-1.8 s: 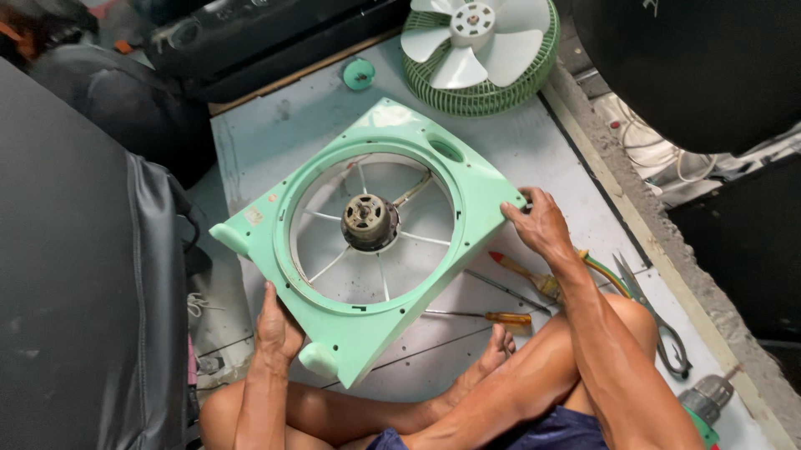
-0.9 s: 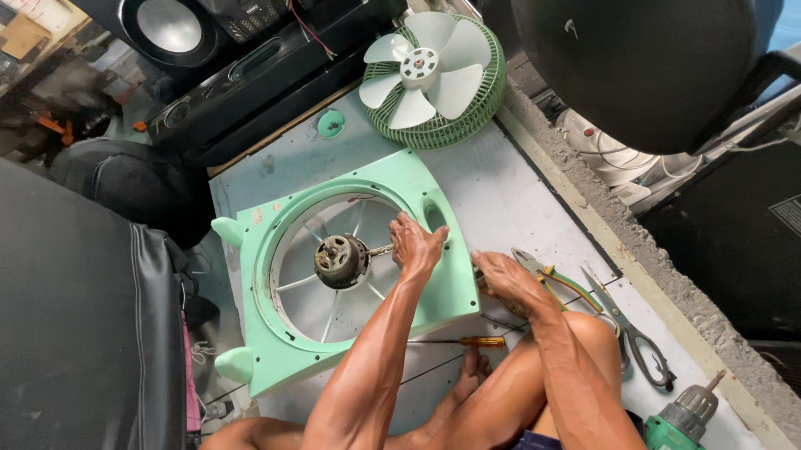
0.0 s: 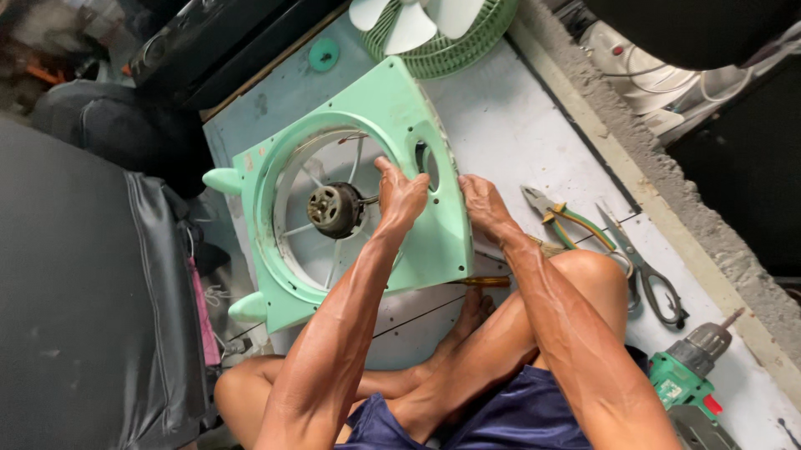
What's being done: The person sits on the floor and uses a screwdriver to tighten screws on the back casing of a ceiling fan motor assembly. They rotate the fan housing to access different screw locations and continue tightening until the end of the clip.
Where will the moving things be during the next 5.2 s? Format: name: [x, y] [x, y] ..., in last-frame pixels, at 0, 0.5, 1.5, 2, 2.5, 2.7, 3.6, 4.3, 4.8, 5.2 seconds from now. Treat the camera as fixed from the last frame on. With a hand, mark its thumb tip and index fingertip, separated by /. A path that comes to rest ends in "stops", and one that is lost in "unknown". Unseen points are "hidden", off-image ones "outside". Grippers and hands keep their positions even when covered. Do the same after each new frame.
mint green fan housing with motor: [338, 209] [334, 210] [335, 214] [333, 211] [333, 214] [324, 217] [282, 232] [297, 232] [290, 203] [286, 205]
orange-handled screwdriver: [473, 281] [473, 281] [473, 281] [473, 281] [473, 281] [473, 281] [455, 285] [392, 324] [378, 287] [356, 274]
left hand: [421, 185]/[393, 168] [419, 187]/[388, 166] [339, 321]/[317, 275] [219, 301]/[256, 288] [260, 281]/[276, 269] [253, 290]/[268, 276] [221, 335]/[233, 313] [249, 332]/[252, 312] [266, 299]/[261, 284] [267, 294]/[270, 280]
right hand: [462, 177]/[451, 192] [466, 179]/[458, 185] [458, 165]/[452, 178] [454, 160]/[455, 159] [432, 171]/[455, 155] [422, 175]/[440, 156] [466, 285]/[475, 282] [427, 345]/[392, 311] [396, 303]/[385, 285] [372, 281]/[365, 270]

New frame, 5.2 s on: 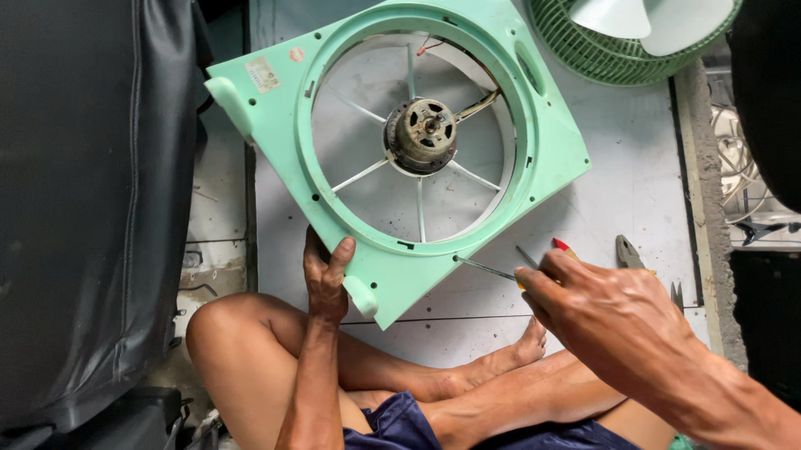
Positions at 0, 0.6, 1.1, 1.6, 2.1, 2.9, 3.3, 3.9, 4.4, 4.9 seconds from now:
mint green fan housing with motor: [418, 138] [420, 140] [414, 144] [419, 144] [437, 147] [446, 151] [445, 149] [439, 146] [437, 140] [420, 145]
orange-handled screwdriver: [507, 276] [479, 263] [487, 273] [500, 281] [513, 302] [522, 306] [517, 303] [506, 288] [502, 283] [498, 270]
left hand: [348, 241]/[337, 217] [365, 238]/[349, 220] [328, 187]/[331, 190] [337, 197]/[318, 193] [352, 218]/[310, 193] [356, 225]/[312, 202] [359, 221]/[314, 201] [356, 220]/[317, 204] [348, 209]/[308, 190] [336, 203]/[307, 196]
right hand: [540, 298]/[533, 281] [518, 271]/[508, 279] [522, 294]/[508, 277] [539, 313]/[513, 277] [532, 335]/[523, 301] [534, 314]/[523, 308] [528, 317]/[515, 302] [540, 325]/[510, 291] [524, 308]/[517, 305] [529, 294]/[526, 297]

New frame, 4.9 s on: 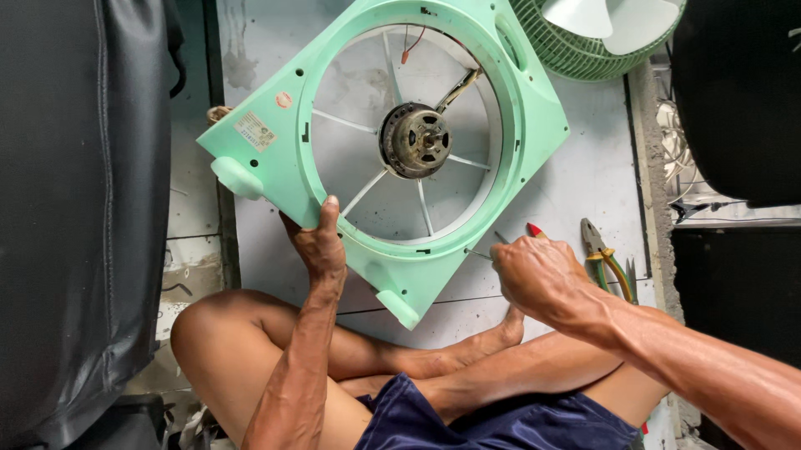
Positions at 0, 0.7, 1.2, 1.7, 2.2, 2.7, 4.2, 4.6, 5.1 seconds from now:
mint green fan housing with motor: [412, 139] [402, 146] [399, 145] [403, 146] [396, 145] [394, 143] [401, 140] [420, 138] [434, 134]
orange-handled screwdriver: [486, 256] [490, 254] [473, 253] [478, 255] [481, 252] [489, 255] [547, 276] [533, 308] [559, 304]
left hand: [329, 198]/[297, 192] [326, 199]/[299, 202] [321, 199]/[302, 203] [322, 200]/[301, 205] [321, 198]/[300, 205] [326, 198]/[303, 203] [322, 200]/[303, 199] [326, 200]/[330, 198] [333, 206]/[336, 201]
right hand: [517, 278]/[513, 280] [506, 256]/[514, 276] [510, 268]/[520, 282] [519, 279]/[514, 280] [522, 273]/[527, 282] [500, 266]/[508, 256] [575, 311]/[570, 282] [552, 335]/[554, 310] [573, 328]/[580, 312]

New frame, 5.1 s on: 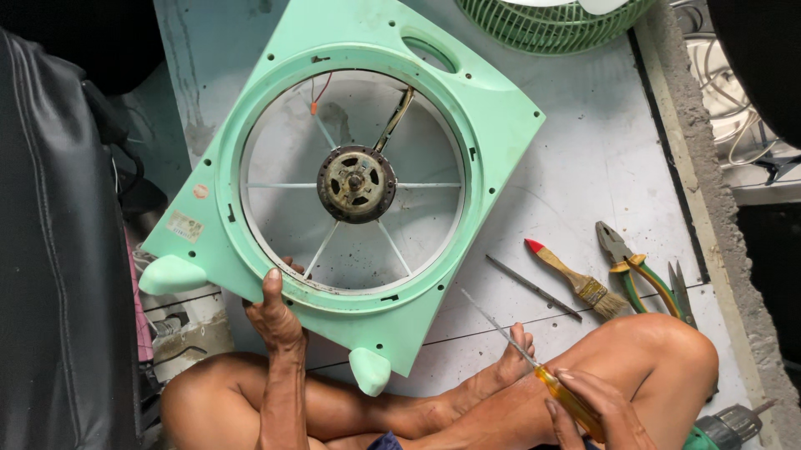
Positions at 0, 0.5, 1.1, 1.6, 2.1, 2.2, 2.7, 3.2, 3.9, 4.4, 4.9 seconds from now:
mint green fan housing with motor: [355, 184] [354, 186] [357, 184] [355, 192] [353, 185] [352, 187] [350, 187] [342, 197] [341, 190] stops
orange-handled screwdriver: [533, 363] [488, 329] [513, 300] [506, 311] stops
thin metal file: [533, 288] [533, 288] [533, 288] [533, 288] [533, 288] [533, 288] [521, 283] [505, 337] [490, 363] [550, 374] [463, 320]
left hand: [275, 273]/[288, 261] [274, 273]/[287, 263] [278, 260]/[289, 259] [275, 270]/[290, 263] [271, 263]/[287, 259] [272, 263]/[280, 258] [270, 256]/[271, 254] [262, 265]/[273, 262] [220, 297]/[218, 292] [453, 445]/[422, 439] [269, 321]/[272, 300]
right hand: [554, 393]/[558, 374] [516, 359]/[520, 329] [539, 320]/[537, 301] [633, 339]/[632, 313] outside [668, 411]/[667, 391] [551, 296]/[557, 296] [559, 361]/[553, 344] [559, 363]/[547, 351] [642, 339]/[612, 342] [492, 306]/[480, 302]

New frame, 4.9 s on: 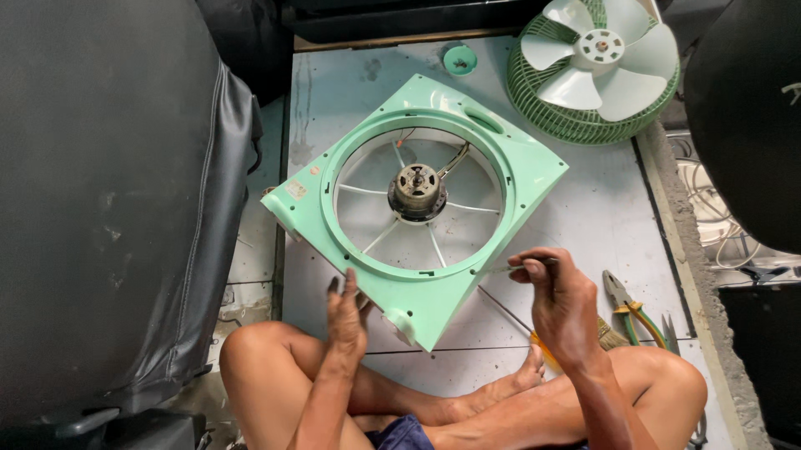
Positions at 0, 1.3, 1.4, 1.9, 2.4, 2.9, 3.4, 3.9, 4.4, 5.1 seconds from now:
thin metal file: [513, 267] [489, 285] [489, 285] [486, 284] [482, 286] [487, 291] [481, 293] [468, 289] stops
left hand: [350, 273]/[337, 274] [385, 284]/[360, 268] [387, 285]/[362, 268] [388, 283]/[361, 269] [387, 284]/[362, 271] [386, 286]/[363, 276] [383, 287]/[359, 276] [382, 287]/[358, 276] stops
right hand: [533, 261]/[524, 261] [490, 282]/[487, 281] [490, 282]/[488, 281] [485, 280]/[483, 282] [489, 287]/[491, 287] [509, 291]/[518, 303] [511, 298]/[512, 296] [490, 285]/[504, 305] [491, 288]/[502, 307] [487, 283]/[494, 303]

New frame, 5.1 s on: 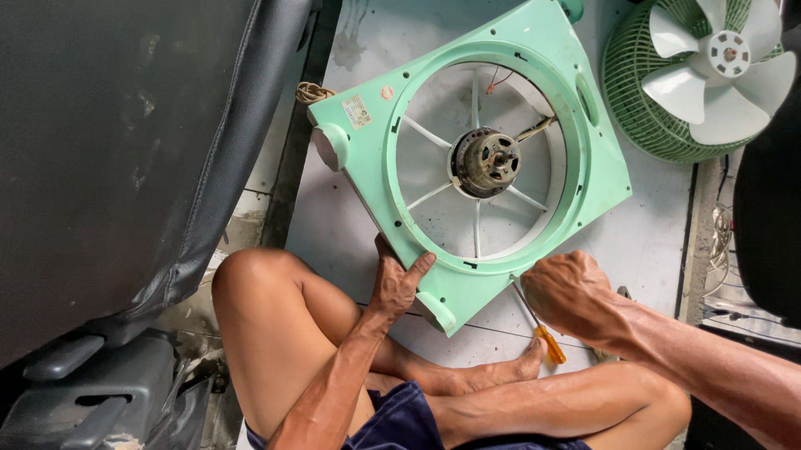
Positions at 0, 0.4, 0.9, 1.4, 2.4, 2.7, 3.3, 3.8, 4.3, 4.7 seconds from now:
thin metal file: [518, 278] [520, 278] [523, 278] [524, 281] [568, 279] [551, 285] [534, 281] stops
right hand: [551, 282]/[552, 304] [556, 288]/[563, 312] [556, 294]/[565, 314] [555, 295]/[567, 316] [542, 279]/[544, 272] [531, 280]/[539, 269] [566, 287]/[572, 309] [553, 275]/[560, 303] [560, 282]/[563, 304] [568, 290]/[565, 307]

